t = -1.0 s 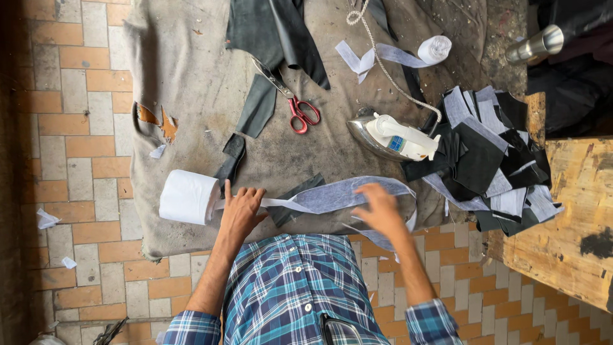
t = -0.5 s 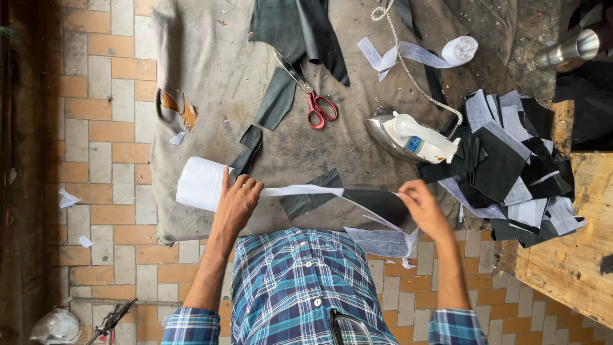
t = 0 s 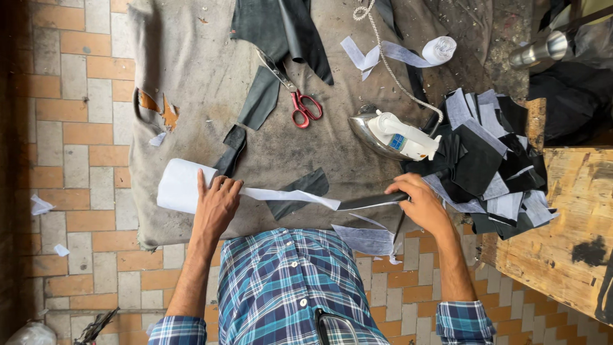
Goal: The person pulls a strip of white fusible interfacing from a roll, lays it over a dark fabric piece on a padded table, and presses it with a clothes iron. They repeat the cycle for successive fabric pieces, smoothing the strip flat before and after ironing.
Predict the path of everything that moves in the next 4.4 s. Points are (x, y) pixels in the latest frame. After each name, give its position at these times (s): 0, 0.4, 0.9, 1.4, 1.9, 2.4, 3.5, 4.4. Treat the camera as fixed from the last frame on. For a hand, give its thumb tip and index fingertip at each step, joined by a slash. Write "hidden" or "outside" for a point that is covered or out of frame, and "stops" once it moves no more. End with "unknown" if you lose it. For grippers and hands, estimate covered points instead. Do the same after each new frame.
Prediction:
white interfacing strip with fused dark fabric: (328, 202) (336, 216) (331, 212) (302, 222) (324, 196) (329, 196) (372, 210) (359, 195)
dark rectangular fabric piece: (298, 192) (298, 192) (298, 192) (302, 188) (309, 183) stops
left hand: (239, 196)/(241, 181) (277, 210)/(281, 185) (285, 220)/(278, 210) (281, 218)/(275, 198) (275, 198)/(271, 190) (269, 204)/(262, 186) (252, 206)/(264, 195) (276, 214)/(278, 209)
right hand: (398, 205)/(391, 193) (381, 217)/(383, 195) (387, 205)/(387, 199) (331, 199)/(324, 182) (368, 199)/(369, 196) (378, 189)/(374, 185) (516, 242)/(517, 222) (354, 211)/(355, 206)

